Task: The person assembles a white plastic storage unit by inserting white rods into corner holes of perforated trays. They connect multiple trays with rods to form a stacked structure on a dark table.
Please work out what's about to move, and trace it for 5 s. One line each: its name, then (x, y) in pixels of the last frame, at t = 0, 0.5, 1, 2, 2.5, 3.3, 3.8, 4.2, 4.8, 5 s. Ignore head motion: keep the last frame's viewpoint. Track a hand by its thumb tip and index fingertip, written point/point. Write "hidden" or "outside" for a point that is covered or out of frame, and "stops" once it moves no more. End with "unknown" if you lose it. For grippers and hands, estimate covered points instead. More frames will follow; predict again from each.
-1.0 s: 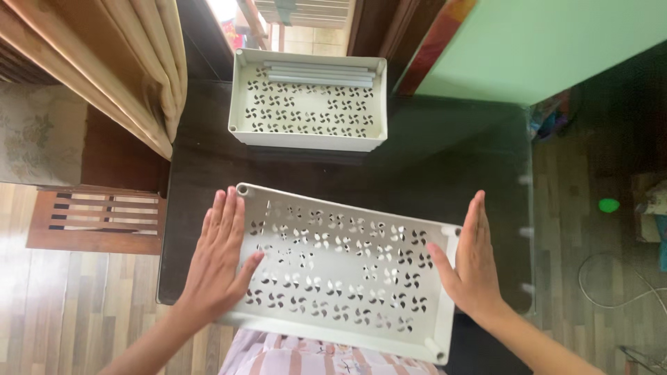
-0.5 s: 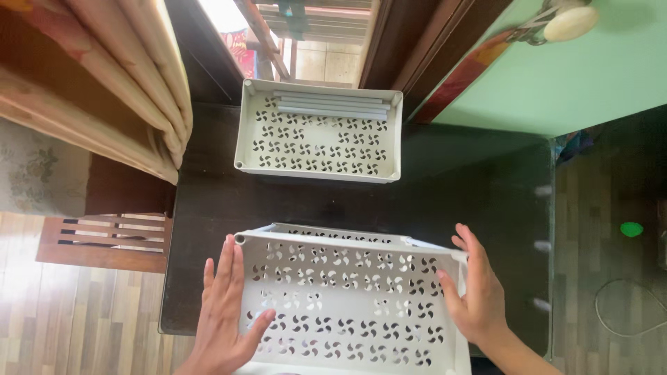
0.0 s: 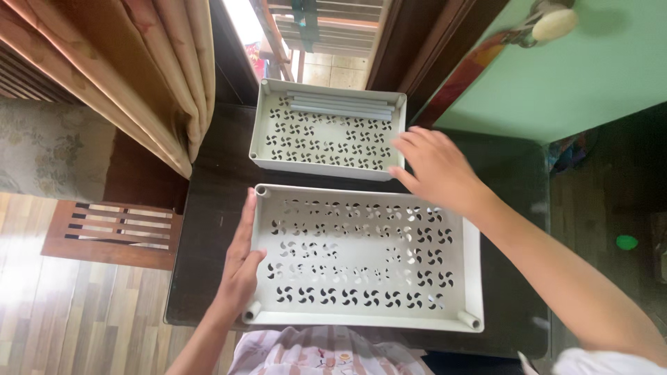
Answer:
white perforated tray assembly: (363, 258) (352, 239) (366, 249) (375, 257) (376, 259) (378, 255) (381, 263) (379, 265) (355, 252) (342, 250)
pale blue-white rod: (340, 111) (335, 117) (309, 95) (344, 139) (300, 148) (259, 171) (255, 173) (284, 156) (239, 204) (183, 202)
left hand: (262, 256)/(252, 195) (262, 260)/(260, 203) (265, 248)/(264, 192) (275, 251)/(272, 195) (277, 252)/(275, 196) (277, 252)/(275, 197) (277, 251)/(272, 203) (273, 253)/(276, 200) (250, 254)/(252, 208) (226, 255)/(227, 204)
right hand: (394, 171)/(397, 144) (347, 120)/(343, 116) (358, 125)/(350, 95) (344, 133)/(329, 147) (286, 158)/(284, 161) (233, 166)/(276, 185) (223, 156)/(242, 187) (292, 127)/(263, 144) (351, 112)/(347, 103) (360, 111)/(361, 95)

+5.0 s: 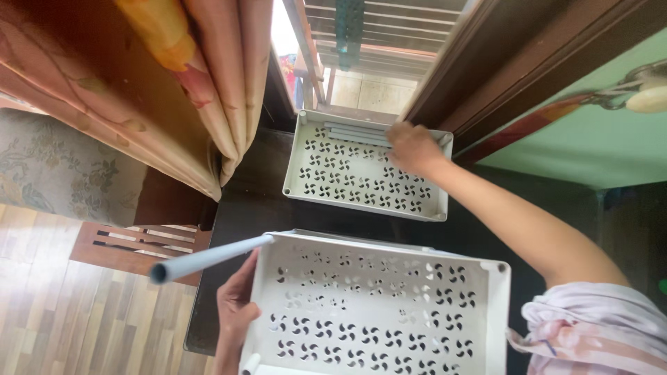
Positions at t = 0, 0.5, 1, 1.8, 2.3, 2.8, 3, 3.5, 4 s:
white perforated tray assembly: (373, 312) (319, 341) (248, 321) (246, 366) (243, 337) (254, 347) (246, 341) (245, 312) (313, 255)
pale blue-white rod: (214, 256) (117, 255) (94, 270) (66, 322) (63, 291) (72, 308) (74, 298) (110, 268) (198, 192)
white perforated tray holding rods: (367, 167) (366, 201) (467, 252) (370, 186) (348, 176) (355, 184) (379, 201) (500, 315) (502, 350)
white perforated tray: hidden (371, 268) (371, 268) (371, 268) (371, 268) (385, 221) (409, 242) (522, 344) (524, 358)
left hand: (253, 311)/(256, 254) (197, 343)/(204, 272) (128, 354)/(138, 278) outside/(132, 319) (134, 347)/(132, 344) (133, 374)/(134, 305) (128, 372)/(130, 303) (136, 346)/(142, 274) (214, 275)/(221, 210)
right hand: (394, 153)/(396, 136) (444, 215)/(445, 212) (538, 305)/(534, 301) (453, 212)/(450, 208) (433, 194)/(430, 190) (426, 219)/(421, 210) (444, 248)/(440, 240) outside/(549, 351) outside

